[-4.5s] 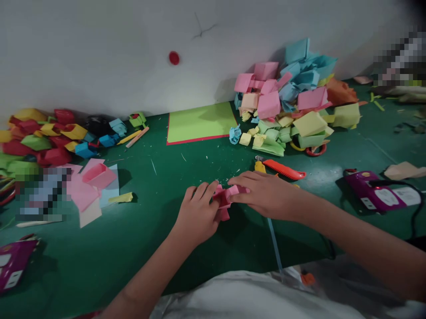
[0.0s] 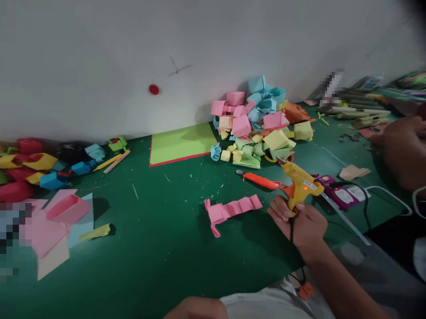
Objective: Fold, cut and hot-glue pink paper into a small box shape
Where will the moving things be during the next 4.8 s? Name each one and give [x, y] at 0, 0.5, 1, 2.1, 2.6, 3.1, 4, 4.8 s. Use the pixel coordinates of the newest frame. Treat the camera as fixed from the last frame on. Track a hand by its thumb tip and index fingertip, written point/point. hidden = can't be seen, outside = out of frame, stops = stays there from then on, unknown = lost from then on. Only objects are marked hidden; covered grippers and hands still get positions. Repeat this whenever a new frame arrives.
pink folded paper chain: [230, 211] [230, 211] [230, 211] [230, 211] [230, 211] [230, 211] [230, 211] [217, 211]
yellow hot glue gun: [301, 183] [298, 184] [301, 188] [273, 205] [298, 182] [274, 180] [277, 176] [274, 173]
small open pink paper box: [68, 209] [68, 209] [68, 209] [68, 209] [64, 212] [83, 204] [200, 177] [205, 179]
yellow paper scrap: [97, 233] [97, 233] [97, 233] [97, 233] [97, 233] [97, 233] [143, 218] [141, 226]
right hand: [295, 204]/[290, 208] [293, 204]/[291, 211] [292, 204]/[290, 206] [290, 208]/[278, 198] [290, 195]/[290, 195] [270, 190]/[267, 187] [271, 184]/[267, 184] [267, 178]/[265, 182]

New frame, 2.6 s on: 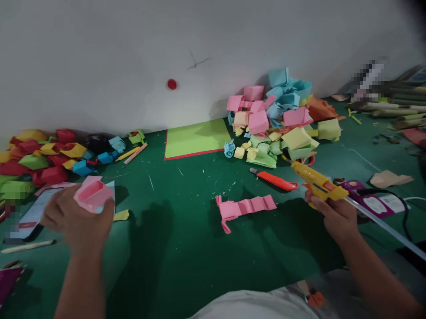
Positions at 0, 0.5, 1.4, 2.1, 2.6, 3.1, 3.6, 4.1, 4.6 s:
pink folded paper chain: [243, 208] [243, 208] [243, 208] [228, 207] [207, 199] [199, 205] [208, 212] [210, 209] [214, 215]
yellow hot glue gun: [319, 184] [292, 180] [296, 175] [293, 173] [275, 180] [250, 180] [257, 205] [251, 217] [246, 228]
small open pink paper box: [93, 194] [108, 189] [213, 172] [217, 174] stops
yellow paper scrap: [121, 215] [121, 215] [158, 206] [156, 213] stops
left hand: [117, 197]/[84, 186] [115, 196]/[98, 185] [209, 181]/[208, 163] [267, 205]/[263, 193] [204, 186]/[216, 181] [196, 199]/[195, 188] [202, 208]/[209, 193] [208, 207]/[215, 195] [214, 212]/[221, 200]
right hand: [309, 197]/[309, 198] [287, 190]/[283, 186] [289, 184]/[283, 183] [284, 177]/[281, 181] [267, 188]/[264, 186] [243, 186]/[235, 189] [243, 214]/[241, 214] unknown

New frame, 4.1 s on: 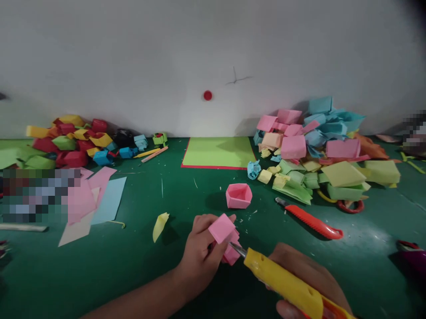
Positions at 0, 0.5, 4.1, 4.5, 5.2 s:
pink folded paper chain: [227, 237] [231, 247] [236, 254] [236, 253] [233, 248]
yellow hot glue gun: [291, 269] [281, 285] hidden [290, 268] [291, 269]
left hand: [225, 234]/[237, 221] [233, 243]/[245, 229] [233, 244]/[238, 253] [234, 243]/[239, 254] [229, 235]/[242, 233]

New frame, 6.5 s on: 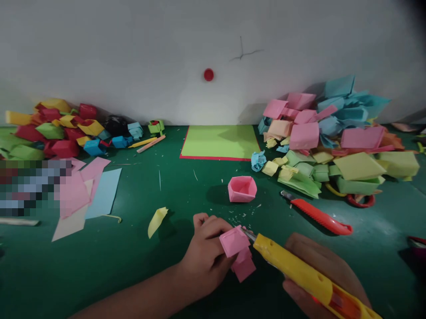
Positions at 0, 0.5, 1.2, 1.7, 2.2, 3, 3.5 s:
left hand: [236, 240]/[241, 252] [236, 240]/[240, 251] [237, 240]/[240, 252] [236, 240]/[240, 250] [236, 240]/[240, 252] [235, 240]/[243, 247] [232, 238]/[249, 234]

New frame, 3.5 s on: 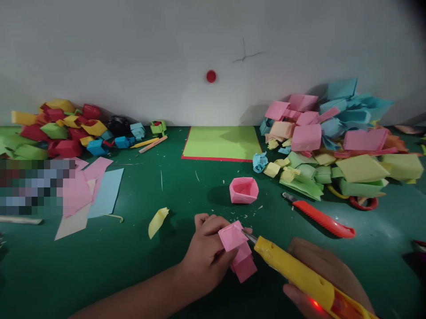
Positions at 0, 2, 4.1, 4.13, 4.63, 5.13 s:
left hand: [234, 239]/[251, 235] [231, 236]/[245, 236] [237, 243]/[242, 252] [237, 243]/[242, 253] [240, 244]/[253, 245] [241, 245]/[257, 237]

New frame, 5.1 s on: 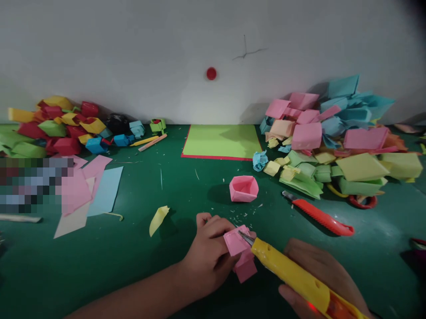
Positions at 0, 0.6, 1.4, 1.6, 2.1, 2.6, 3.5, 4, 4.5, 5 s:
yellow hot glue gun: [301, 280] [298, 285] [300, 288] [301, 288] [306, 290] [313, 288] [310, 275] [301, 273] [301, 281] [298, 282]
left hand: [241, 244]/[257, 235] [241, 242]/[252, 243] [241, 243]/[253, 233] [240, 242]/[253, 232] [238, 238]/[252, 232] [235, 236]/[252, 230] [233, 237]/[240, 246] [236, 240]/[243, 247] [239, 243]/[254, 234] [239, 240]/[254, 234]
right hand: [278, 273]/[289, 287] [277, 279]/[289, 290] [278, 282]/[294, 293] [282, 282]/[294, 290] [281, 281]/[294, 291] [289, 280]/[300, 290] [291, 273]/[297, 284] [282, 272]/[284, 265] [281, 298]/[285, 273] [273, 282]/[290, 281]

